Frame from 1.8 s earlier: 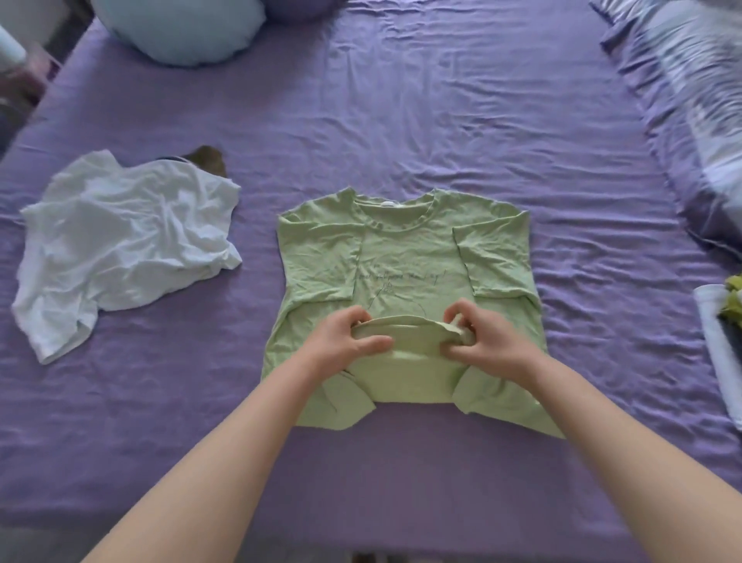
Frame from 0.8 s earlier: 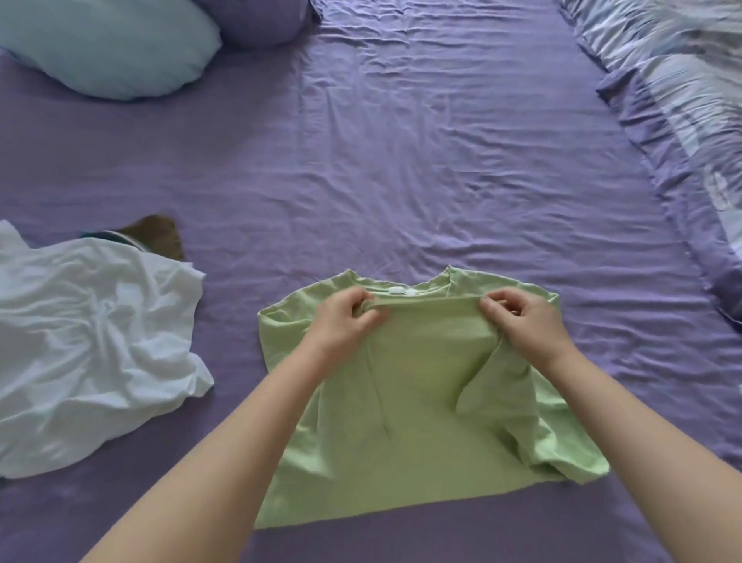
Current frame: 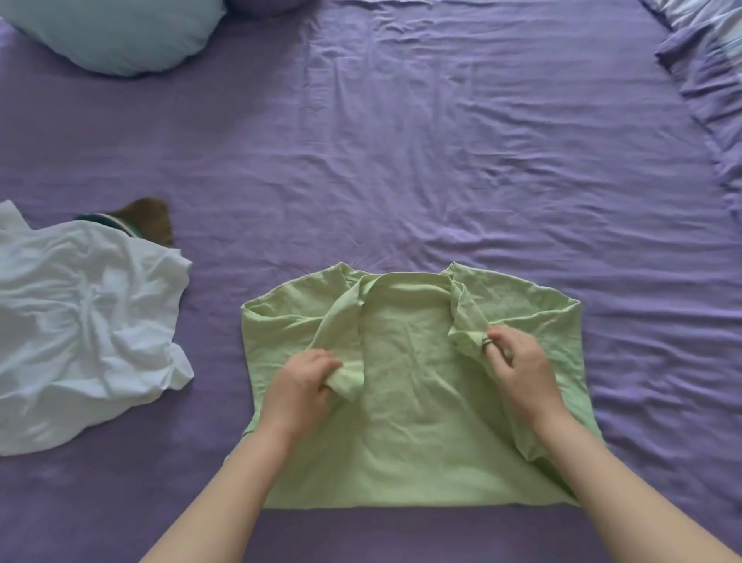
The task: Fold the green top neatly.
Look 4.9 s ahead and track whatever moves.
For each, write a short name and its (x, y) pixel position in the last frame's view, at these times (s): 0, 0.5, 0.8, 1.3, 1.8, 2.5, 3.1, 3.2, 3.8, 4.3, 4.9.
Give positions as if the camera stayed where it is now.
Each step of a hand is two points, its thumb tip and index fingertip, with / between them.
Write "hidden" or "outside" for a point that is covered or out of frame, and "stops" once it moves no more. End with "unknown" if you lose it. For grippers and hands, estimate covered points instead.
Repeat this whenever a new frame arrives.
light green T-shirt: (414, 392) (424, 392) (409, 388) (407, 375) (422, 368) (410, 389) (434, 392) (435, 392) (393, 378) (402, 386) (475, 399)
left hand: (325, 384)/(339, 358) (316, 318)/(305, 279) (485, 343)/(505, 316) (555, 280)/(554, 245) (570, 279)/(571, 260) (566, 478)/(528, 412) (392, 419)/(371, 376) (348, 406)/(327, 365) (262, 335)/(227, 313) (263, 309)/(265, 311) (384, 282)/(370, 264)
right hand: (488, 346)/(484, 338) (538, 310)/(570, 295) (578, 306)/(573, 299) (566, 345)/(611, 312) (612, 398)/(624, 385) (599, 465)/(616, 470) (479, 423)/(488, 382) (419, 414)/(420, 369) (275, 328)/(284, 290) (244, 485)/(233, 465) (474, 461)/(493, 452)

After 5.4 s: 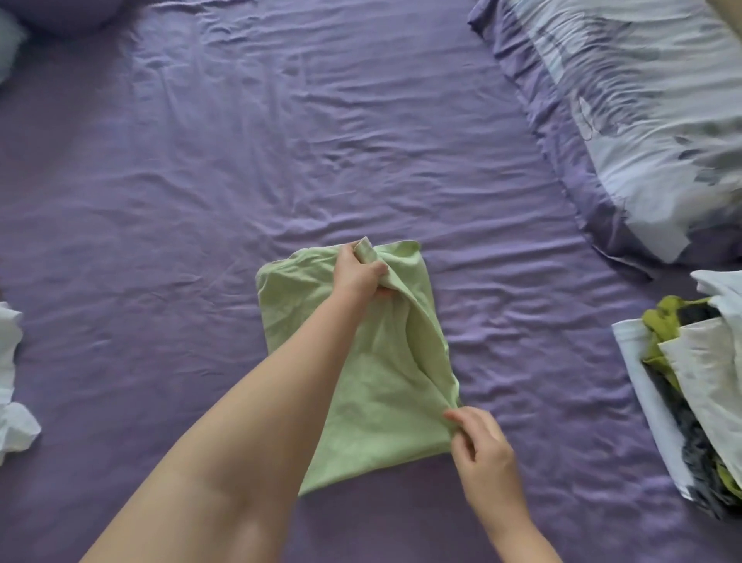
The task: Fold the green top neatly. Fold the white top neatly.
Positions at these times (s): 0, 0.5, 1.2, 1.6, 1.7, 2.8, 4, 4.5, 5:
light green T-shirt: (362, 362) (371, 348) (359, 384) (337, 532) outside (338, 429) hidden outside outside
left hand: (385, 268)/(367, 247) (440, 326)/(431, 277) (312, 456)/(306, 468) outside outside (296, 415)/(265, 417) (624, 387)/(645, 399) outside outside
right hand: (465, 439)/(446, 415) (441, 418)/(431, 390) (453, 423)/(458, 432) (466, 535)/(463, 533) (481, 562)/(481, 554) (401, 405)/(441, 394) outside outside outside

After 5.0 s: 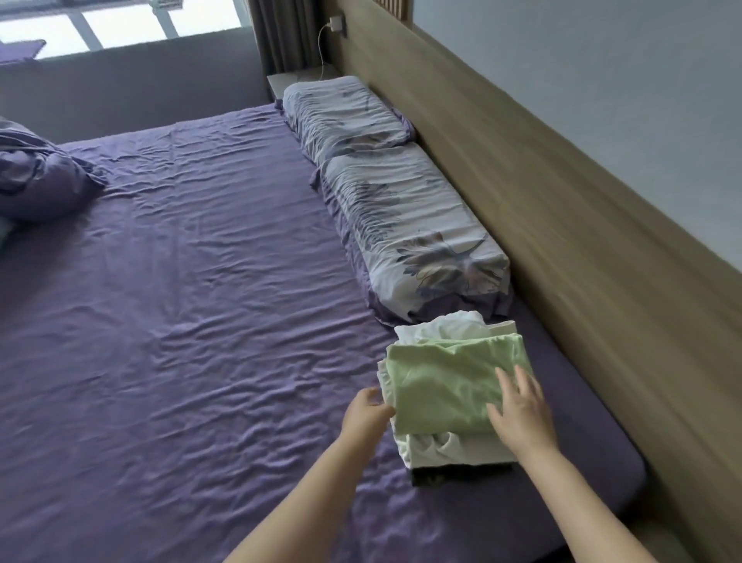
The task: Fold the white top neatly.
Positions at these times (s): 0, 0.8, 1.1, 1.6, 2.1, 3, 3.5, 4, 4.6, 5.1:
light green T-shirt: (458, 385) (423, 420) stops
left hand: (390, 410)/(378, 390) outside outside outside outside outside outside outside unknown
right hand: (489, 398)/(501, 362) outside outside outside outside outside outside outside unknown

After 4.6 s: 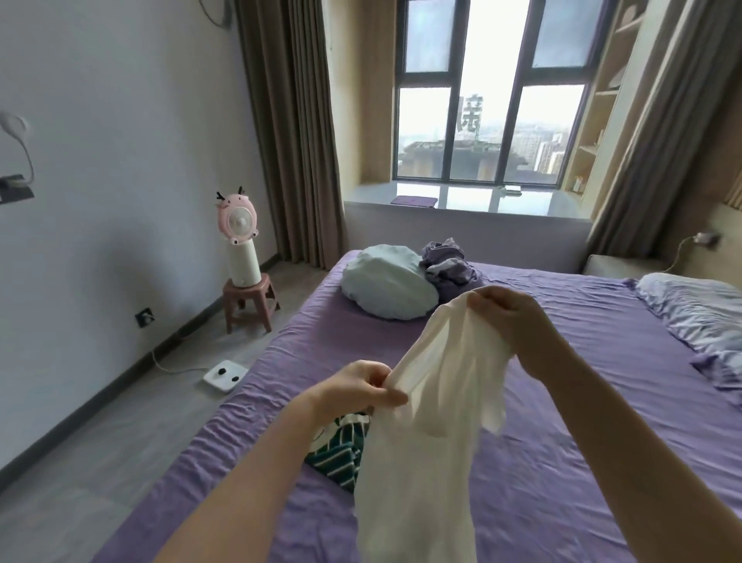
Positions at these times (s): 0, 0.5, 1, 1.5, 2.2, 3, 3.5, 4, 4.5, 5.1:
white T-shirt: (427, 435) (490, 510) outside outside outside outside outside (541, 539) (540, 545) (531, 535)
left hand: (409, 400)/(399, 399) (439, 428)/(445, 437) (537, 533)/(554, 491) (660, 443)/(665, 435) (716, 454)/(686, 428) (529, 482)/(519, 491) (504, 452)/(494, 458) (494, 428)/(492, 423) (590, 471)/(596, 465) (594, 470)/(598, 465)
right hand: (470, 298)/(463, 301) (634, 392)/(626, 393) outside outside outside (701, 530)/(707, 546) (638, 500)/(645, 508) (584, 451)/(586, 450) (623, 500)/(634, 499) (647, 493)/(648, 484)

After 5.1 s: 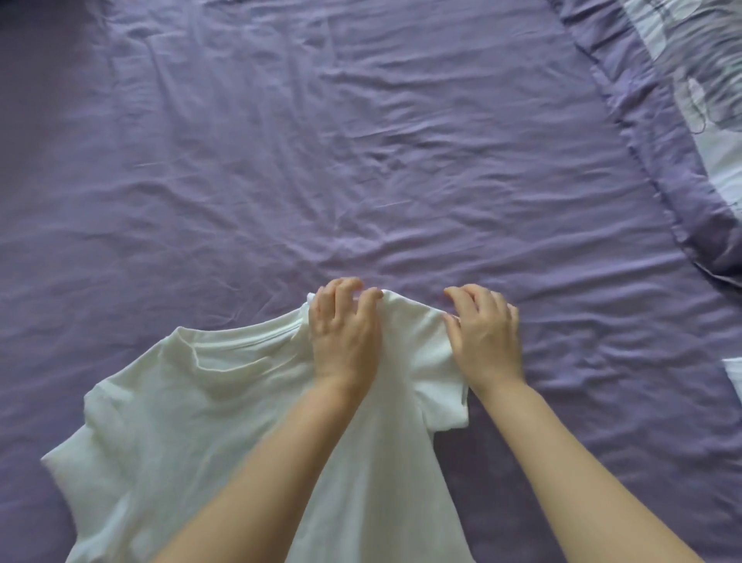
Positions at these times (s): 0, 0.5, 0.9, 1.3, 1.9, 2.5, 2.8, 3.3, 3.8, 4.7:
white T-shirt: (284, 470) (302, 510) (300, 515) (268, 538) (261, 540) (275, 547) (290, 525) (295, 522) (300, 501) (306, 530)
left hand: (364, 319)/(371, 305) (328, 433)/(321, 393) (92, 469)/(54, 426) (62, 489)/(36, 495) (14, 477)/(13, 498) (122, 443)/(112, 401) (207, 460)/(158, 415) (366, 421)/(369, 381) (420, 407)/(395, 316) (341, 464)/(326, 412)
right hand: (450, 317)/(451, 296) (407, 415)/(404, 376) (209, 506)/(193, 451) (150, 480)/(153, 417) (102, 516)/(115, 427) (228, 517)/(241, 451) (247, 513)/(266, 441) (432, 376)/(450, 331) (449, 356)/(462, 356) (366, 439)/(372, 386)

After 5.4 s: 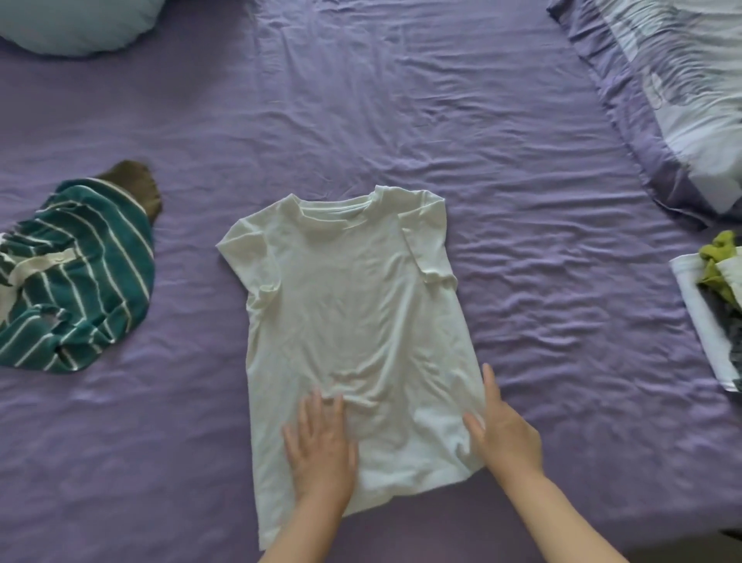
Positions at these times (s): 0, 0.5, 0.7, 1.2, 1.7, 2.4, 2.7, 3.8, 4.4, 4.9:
white T-shirt: (354, 354) (368, 366) (369, 368) (366, 360) (357, 312) (344, 266) (347, 264) (345, 262) (291, 250) (285, 263)
left hand: (352, 434)/(335, 386) (280, 524)/(255, 512) (272, 535)/(261, 537) (281, 513)/(273, 511) (255, 355)/(256, 361) (250, 208)/(251, 213) (276, 213)/(274, 209) (381, 245)/(367, 227) (265, 219)/(253, 193) (248, 290)/(220, 269)
right hand: (465, 406)/(489, 362) (495, 464)/(506, 450) (500, 470)/(516, 460) (496, 464)/(502, 468) (462, 328)/(462, 327) (417, 190)/(418, 188) (393, 207)/(391, 198) (422, 237)/(431, 224) (262, 262)/(254, 221) (310, 318)/(299, 307)

